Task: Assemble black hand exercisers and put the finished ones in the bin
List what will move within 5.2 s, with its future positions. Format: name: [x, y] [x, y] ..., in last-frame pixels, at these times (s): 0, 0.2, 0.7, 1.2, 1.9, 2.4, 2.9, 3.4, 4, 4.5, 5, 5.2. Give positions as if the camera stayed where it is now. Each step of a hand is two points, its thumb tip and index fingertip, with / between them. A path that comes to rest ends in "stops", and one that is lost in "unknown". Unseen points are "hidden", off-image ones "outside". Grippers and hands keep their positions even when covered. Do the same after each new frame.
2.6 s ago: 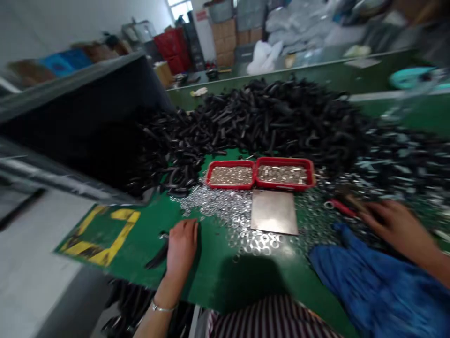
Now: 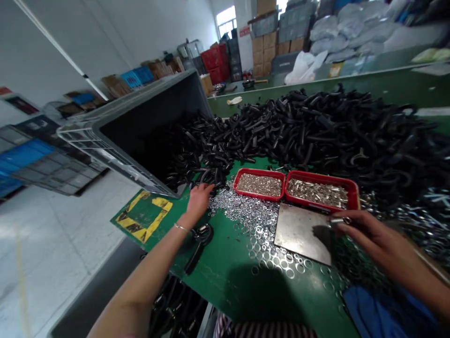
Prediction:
black hand exerciser: hidden hidden [226, 185] [303, 241] [293, 226] [296, 226] [306, 228] [312, 235] [309, 234] [312, 241] [301, 232] [303, 235]
silver metal spring: [338, 221] [327, 217] [331, 228] [324, 233] [288, 213] [290, 214] [298, 216] [301, 219] [296, 209] [297, 212] [286, 209] [292, 209]
screw with black knob: hidden hidden hidden hidden hidden hidden hidden hidden hidden outside [316, 227] [319, 228]
left hand: [208, 194]/[214, 187] [205, 194]/[213, 186] [234, 190]/[230, 179] [317, 233]/[310, 228] [302, 218]/[299, 225] [304, 217]/[307, 220] [315, 219]/[316, 220] [316, 225]/[317, 226] [312, 212]/[312, 217] [314, 215]/[313, 220] [303, 211]/[303, 216] [308, 214]/[308, 219]
right hand: [336, 226]/[332, 216] [328, 219]/[327, 215] [334, 230]/[333, 225] [331, 237]/[328, 231] [338, 253]/[337, 254] [363, 232]/[358, 231] [343, 234]/[334, 227] [320, 243]/[318, 234] [430, 218]/[429, 215] [447, 211]/[449, 198] [322, 234]/[320, 226] [332, 237]/[323, 227]

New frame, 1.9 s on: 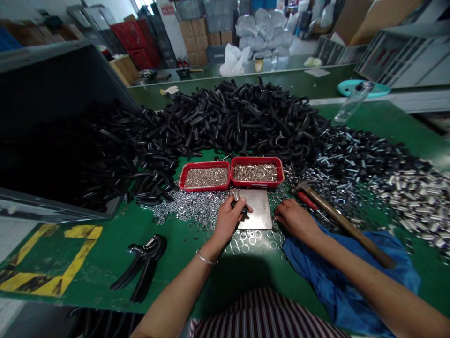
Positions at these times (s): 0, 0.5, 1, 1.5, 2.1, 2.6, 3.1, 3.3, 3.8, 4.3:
black hand exerciser: [241, 207] [243, 206] [251, 205] [256, 209] [255, 209] [258, 214] [248, 210] [249, 211] [252, 206] [252, 207]
silver metal spring: [236, 196] [237, 196] [243, 196] [246, 198] [241, 191] [243, 193] [233, 193] [238, 192] [250, 197] [241, 189]
screw with black knob: hidden hidden hidden hidden hidden [335, 162] [259, 202] [259, 201] [261, 205] [259, 203]
left hand: [244, 197]/[245, 204] [246, 196]/[249, 198] [253, 195]/[255, 196] [254, 200]/[257, 201] [251, 190]/[254, 194] [253, 192]/[255, 196] [244, 191]/[246, 195] [248, 192]/[251, 196] [257, 197]/[254, 199] [250, 188]/[253, 195]
right hand: [278, 216]/[278, 217] [290, 195]/[287, 195] [274, 201]/[269, 197] [260, 214]/[259, 207] [323, 173]/[323, 171] [328, 166]/[329, 158] [261, 206]/[259, 200] [267, 206]/[260, 200] [261, 198]/[261, 216] [262, 207]/[259, 202]

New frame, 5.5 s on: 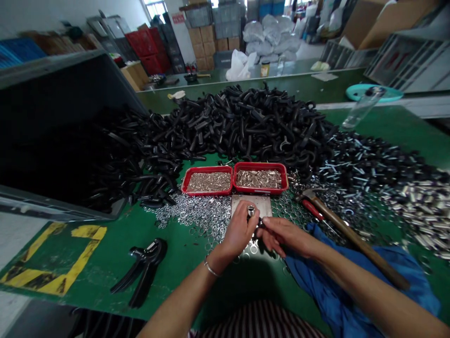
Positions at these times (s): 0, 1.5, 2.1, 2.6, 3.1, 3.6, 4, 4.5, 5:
wooden-handled hammer: [347, 233] [346, 209] [316, 234] [302, 223] [308, 225] [317, 239] stops
black hand exerciser: [255, 222] [253, 216] [257, 215] [255, 216] [253, 214] [257, 217] [264, 224] [264, 227] [259, 226]
black hooked plastic handle: hidden hidden hidden hidden hidden hidden hidden [238, 204] [247, 218]
silver metal spring: [250, 211] [266, 212] [266, 207] [265, 210] [264, 214] [268, 205] [266, 207] hidden hidden
left hand: [258, 210]/[258, 213] [250, 171]/[247, 170] [254, 204]/[252, 208] [267, 220]/[258, 196] [262, 224]/[252, 197] [237, 175]/[241, 164] [251, 157]/[253, 162] [250, 191]/[250, 192] [257, 207]/[256, 214]
right hand: [263, 220]/[262, 235] [343, 205]/[341, 202] [300, 215]/[291, 212] [296, 223]/[286, 215] [289, 215]/[285, 208] [265, 206]/[258, 207] [268, 207]/[259, 215] [265, 207]/[268, 217] [263, 204]/[265, 213]

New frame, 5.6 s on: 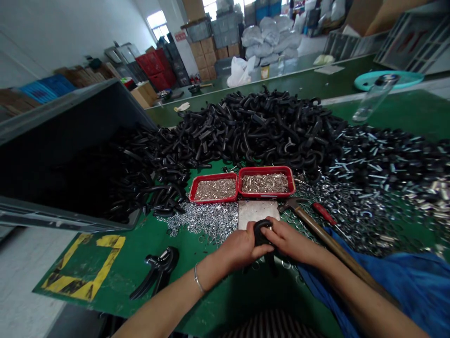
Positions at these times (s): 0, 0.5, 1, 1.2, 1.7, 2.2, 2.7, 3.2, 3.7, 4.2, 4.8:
wooden-handled hammer: [334, 250] [334, 250] [334, 250] [334, 250] [334, 250] [334, 250] [334, 250] [331, 245] [322, 235] [319, 240] [315, 260]
red-handled screwdriver: [328, 217] [328, 217] [328, 217] [328, 217] [328, 217] [328, 217] [328, 217] [328, 217] [328, 217] [328, 217] [320, 211]
black hand exerciser: [263, 235] [258, 227] [258, 227] [258, 227] [258, 227] [258, 227] [258, 227] [260, 229] stops
black hooked plastic handle: [257, 233] [250, 223] [250, 223] [250, 223] [250, 223] [250, 223] [250, 223] [254, 220] [258, 218] [254, 222] [272, 230]
left hand: [269, 247]/[255, 228] [255, 197]/[248, 197] [253, 179]/[254, 179] [254, 180]/[254, 180] [253, 181]/[254, 181] [253, 181]/[254, 181] [251, 179]/[254, 179] [256, 217]/[252, 219] [262, 221]/[259, 221] [264, 239]/[262, 220] [263, 235]/[256, 218]
right hand: [262, 229]/[262, 234] [270, 184]/[272, 185] [264, 181]/[263, 180] [264, 181]/[262, 181] [265, 182]/[263, 181] [267, 186]/[267, 187] [270, 208]/[271, 211] [289, 215]/[293, 210] [308, 229]/[306, 218] [304, 230]/[298, 215] [319, 210]/[329, 211]

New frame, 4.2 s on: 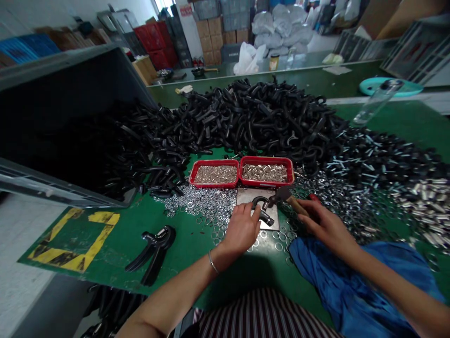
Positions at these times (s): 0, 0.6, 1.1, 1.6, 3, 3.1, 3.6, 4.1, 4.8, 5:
wooden-handled hammer: [315, 223] [311, 239] stops
red-handled screwdriver: [316, 201] [315, 201] [273, 187] [326, 186] [316, 193] stops
black hooked plastic handle: [253, 207] [270, 215] [265, 211] [263, 208] [265, 212] [266, 213] [267, 214] [264, 214] stops
left hand: [262, 222]/[262, 205] [261, 219]/[255, 204] [255, 215]/[250, 202] [237, 195]/[240, 194] [254, 203]/[252, 204] [255, 203]/[252, 203] [253, 208]/[256, 206] [219, 170]/[221, 171] [217, 173]/[218, 175] [216, 172]/[218, 171]
right hand: [301, 216]/[296, 203] [315, 201]/[323, 203] [268, 188]/[270, 189] [309, 187]/[308, 179] [239, 171]/[241, 170] [253, 180]/[256, 181] [264, 203]/[265, 204] [257, 205]/[259, 207] [261, 207]/[257, 206] [288, 214]/[293, 210]

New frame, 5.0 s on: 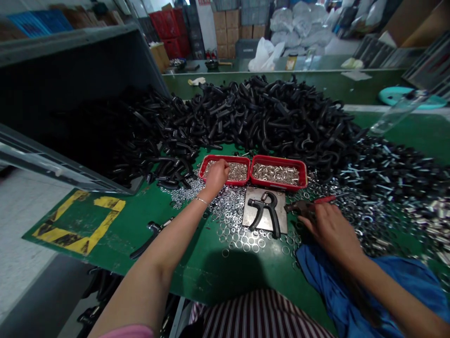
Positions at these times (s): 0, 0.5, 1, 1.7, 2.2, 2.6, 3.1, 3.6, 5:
wooden-handled hammer: [332, 246] [319, 231] [301, 219] [331, 231] [327, 202] [308, 196] [311, 214] [313, 228] [340, 253]
black hand exerciser: [265, 209] [265, 209] [265, 208] [268, 209] [271, 208] [269, 208] [267, 212] [150, 241] [158, 239]
left hand: [226, 168]/[229, 167] [247, 190]/[250, 188] [255, 190]/[257, 191] [268, 190]/[268, 193] [270, 203]/[268, 196] [266, 207]/[267, 203] [263, 215]/[257, 211] [145, 248]/[142, 241] [236, 210]/[237, 208]
right hand: [300, 218]/[305, 214] [305, 220]/[308, 227] [289, 212]/[295, 221] [309, 212]/[308, 222] [305, 198]/[303, 206] [286, 190]/[285, 196] unknown

